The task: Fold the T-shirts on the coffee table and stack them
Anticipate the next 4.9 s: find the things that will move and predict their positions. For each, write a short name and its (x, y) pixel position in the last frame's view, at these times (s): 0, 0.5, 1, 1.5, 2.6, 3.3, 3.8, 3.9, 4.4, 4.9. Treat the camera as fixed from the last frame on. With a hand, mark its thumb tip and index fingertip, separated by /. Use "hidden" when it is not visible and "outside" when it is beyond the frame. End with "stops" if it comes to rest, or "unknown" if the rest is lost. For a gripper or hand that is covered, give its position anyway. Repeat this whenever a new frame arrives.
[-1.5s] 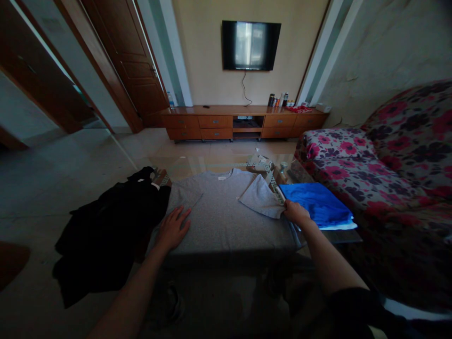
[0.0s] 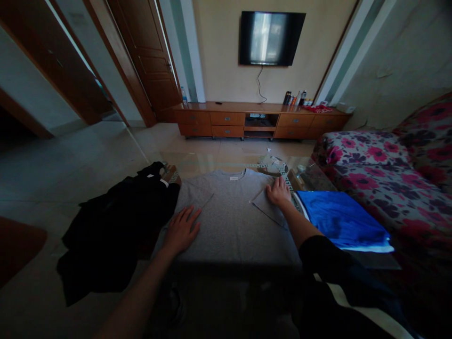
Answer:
grey T-shirt: (235, 217) (234, 217) (233, 217) (235, 217) (237, 217) (237, 221) (236, 222) (237, 224) (238, 246) (239, 237)
left hand: (198, 224)/(200, 211) (200, 223)/(202, 210) (201, 222)/(203, 209) (198, 220)/(197, 206) (193, 221)/(187, 209) (184, 230)/(179, 220) unknown
right hand: (268, 187)/(277, 180) (271, 185)/(280, 179) (266, 188)/(277, 179) (268, 201)/(273, 191) (279, 210)/(285, 200) (304, 228)/(303, 224) (334, 300)/(340, 298) (327, 301)/(332, 296) (338, 304)/(345, 302) (341, 251)/(330, 252)

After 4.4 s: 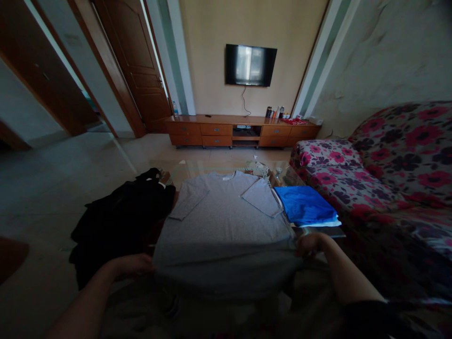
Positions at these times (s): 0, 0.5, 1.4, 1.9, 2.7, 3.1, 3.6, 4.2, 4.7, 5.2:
grey T-shirt: (227, 229) (227, 221) (228, 204) (228, 204) (229, 205) (229, 205) (227, 203) (227, 205) (225, 218) (226, 224)
left hand: (159, 271)/(154, 272) (158, 236)/(159, 237) (167, 218)/(167, 200) (169, 220)/(172, 212) (177, 222)/(180, 214) (179, 213)/(176, 213) (167, 210)/(163, 209) (149, 204)/(145, 205) (131, 231)/(131, 231) (123, 236)/(124, 238)
right hand: (298, 259)/(302, 257) (295, 219)/(289, 221) (293, 209)/(290, 200) (291, 207)/(291, 206) (287, 208)/(288, 207) (293, 203)/(290, 202) (298, 202)/(297, 200) (307, 202)/(306, 201) (326, 234)/(319, 232) (339, 239)/(334, 240)

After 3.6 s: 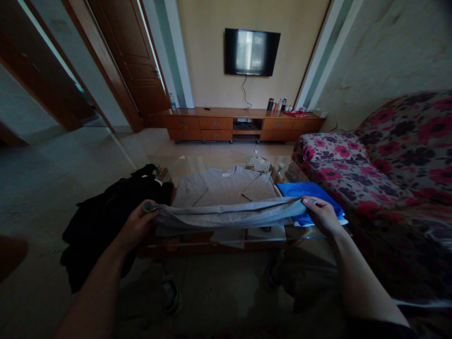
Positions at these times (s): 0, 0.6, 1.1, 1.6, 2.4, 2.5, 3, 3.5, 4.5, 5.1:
grey T-shirt: (227, 202) (226, 204) (225, 218) (226, 225) (225, 210) stops
left hand: (160, 211)/(157, 210) (140, 205)/(136, 206) (120, 235)/(122, 235) (110, 241)/(113, 242) (174, 205)/(172, 197) (172, 207)/(172, 197) (194, 211)/(197, 206) (221, 217)/(220, 204) (178, 210)/(176, 201) (167, 205)/(164, 197)
right hand: (305, 201)/(304, 199) (314, 201)/(313, 199) (336, 238)/(328, 234) (354, 245)/(345, 245) (282, 200)/(282, 196) (283, 201)/(283, 194) (257, 210)/(254, 210) (238, 214)/(238, 203) (280, 203)/(282, 195) (285, 198)/(287, 200)

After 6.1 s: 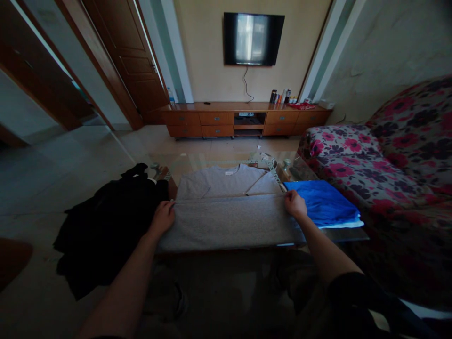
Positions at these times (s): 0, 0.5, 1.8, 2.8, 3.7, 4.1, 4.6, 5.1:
left hand: (172, 209)/(175, 203) (177, 210)/(174, 199) (215, 225)/(210, 210) (186, 215)/(181, 209) (185, 181)/(182, 180) (186, 175)/(183, 174) (186, 173)/(185, 172) (165, 209)/(167, 205)
right hand: (289, 199)/(288, 196) (288, 199)/(285, 195) (234, 226)/(235, 211) (275, 206)/(281, 198) (269, 174)/(271, 170) (266, 171)/(267, 168) (268, 165)/(268, 165) (291, 200)/(288, 200)

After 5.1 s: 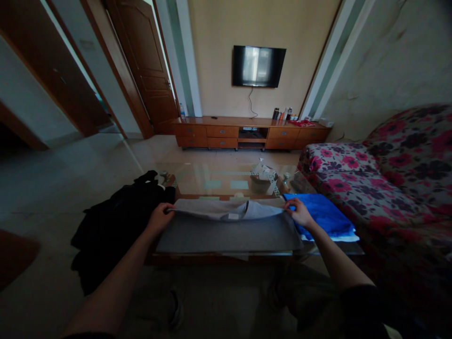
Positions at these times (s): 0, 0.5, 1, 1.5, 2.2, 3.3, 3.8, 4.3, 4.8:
left hand: (174, 213)/(176, 210) (198, 242)/(208, 237) (205, 244)/(211, 242) (210, 252)/(212, 247) (213, 248)/(215, 247) (228, 210)/(228, 202) (228, 214)/(226, 203) (222, 213)/(219, 202) (198, 211)/(191, 201)
right hand: (288, 211)/(285, 210) (265, 240)/(257, 233) (263, 244)/(257, 236) (262, 246)/(259, 243) (277, 233)/(273, 230) (236, 209)/(238, 198) (230, 212)/(233, 201) (233, 211)/(238, 201) (261, 208)/(268, 200)

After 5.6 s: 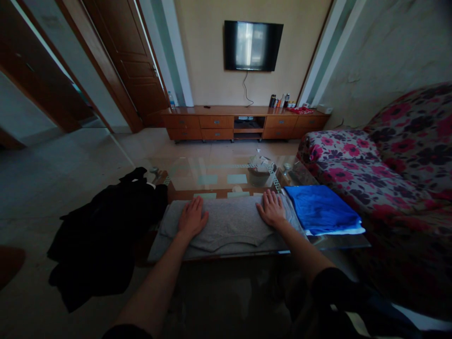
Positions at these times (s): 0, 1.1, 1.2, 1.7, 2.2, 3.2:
left hand: (207, 213)/(204, 200) (234, 220)/(235, 204) (235, 220)/(236, 205) (219, 221)/(218, 207) (184, 226)/(176, 213) (174, 225)/(165, 230)
right hand: (258, 205)/(265, 194) (236, 215)/(237, 201) (235, 215)/(235, 202) (244, 218)/(245, 205) (265, 215)/(272, 203) (255, 234)/(259, 217)

